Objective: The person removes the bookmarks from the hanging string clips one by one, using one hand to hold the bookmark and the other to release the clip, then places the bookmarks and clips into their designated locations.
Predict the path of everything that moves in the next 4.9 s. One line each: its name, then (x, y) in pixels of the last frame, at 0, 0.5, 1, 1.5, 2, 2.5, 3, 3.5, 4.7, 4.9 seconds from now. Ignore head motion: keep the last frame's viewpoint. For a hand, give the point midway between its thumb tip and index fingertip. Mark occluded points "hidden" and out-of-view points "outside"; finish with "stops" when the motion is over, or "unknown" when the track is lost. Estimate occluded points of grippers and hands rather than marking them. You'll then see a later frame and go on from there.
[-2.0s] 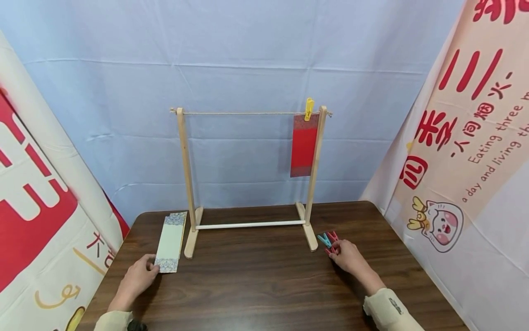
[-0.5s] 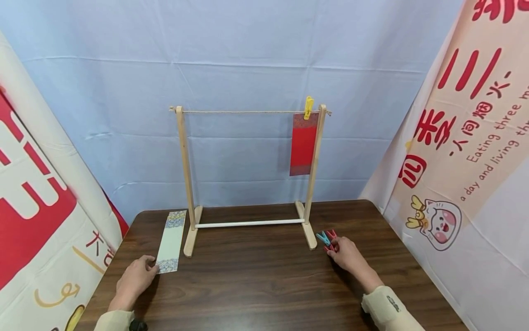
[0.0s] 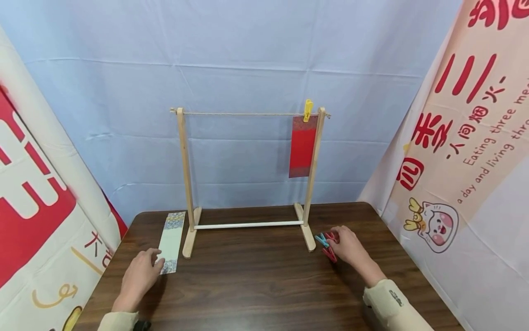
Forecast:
left hand: (169, 255) (183, 246) (192, 233) (206, 224) (218, 217) (227, 212) (239, 204) (252, 199) (274, 182) (277, 180)
right hand: (335, 236) (333, 221) (332, 205) (332, 190) (329, 181) (323, 171) (322, 155) (324, 139) (318, 106) (316, 106)

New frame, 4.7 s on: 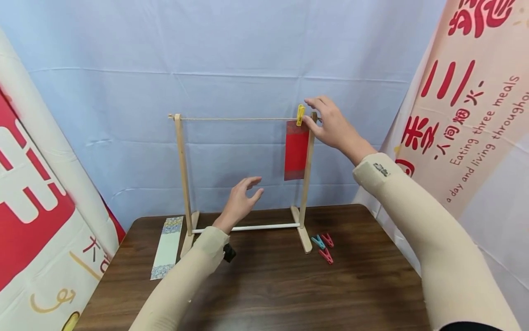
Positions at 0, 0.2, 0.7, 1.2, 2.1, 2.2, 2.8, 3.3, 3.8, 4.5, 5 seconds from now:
red bookmark with patterned ends: (297, 151) (297, 151) (297, 151) (297, 151) (293, 155) (293, 155) (293, 154) (290, 156) (284, 157) (276, 162) (270, 166)
left hand: (270, 184) (272, 183) (280, 180) (283, 181) (288, 184) (289, 185) (287, 181) (284, 182) (278, 184) (272, 189) (267, 194)

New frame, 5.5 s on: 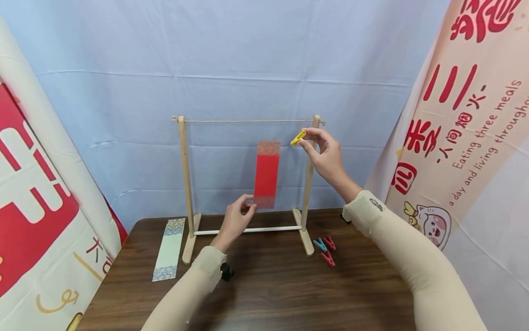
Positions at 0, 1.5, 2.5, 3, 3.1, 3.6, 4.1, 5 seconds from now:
red bookmark with patterned ends: (266, 175) (249, 190) (237, 201) (229, 207) (227, 209) (216, 215) (204, 220) (177, 233)
yellow clip: (298, 138) (292, 176) (297, 194) (300, 204) (301, 206) (306, 214) (314, 221) (326, 229)
left hand: (263, 202) (248, 218) (237, 228) (229, 234) (227, 236) (214, 242) (202, 248) (175, 262)
right hand: (309, 137) (300, 175) (306, 194) (309, 204) (310, 205) (314, 214) (321, 218) (333, 226)

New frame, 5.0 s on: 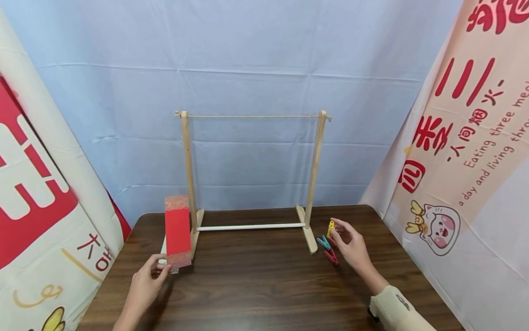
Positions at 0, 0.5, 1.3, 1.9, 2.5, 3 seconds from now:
red bookmark with patterned ends: (178, 232) (169, 238) (166, 246) (169, 250) stops
yellow clip: (331, 228) (335, 232) (341, 244) (341, 251) stops
left hand: (176, 262) (166, 267) (162, 271) (164, 272) stops
right hand: (337, 225) (340, 231) (347, 242) (346, 249) stops

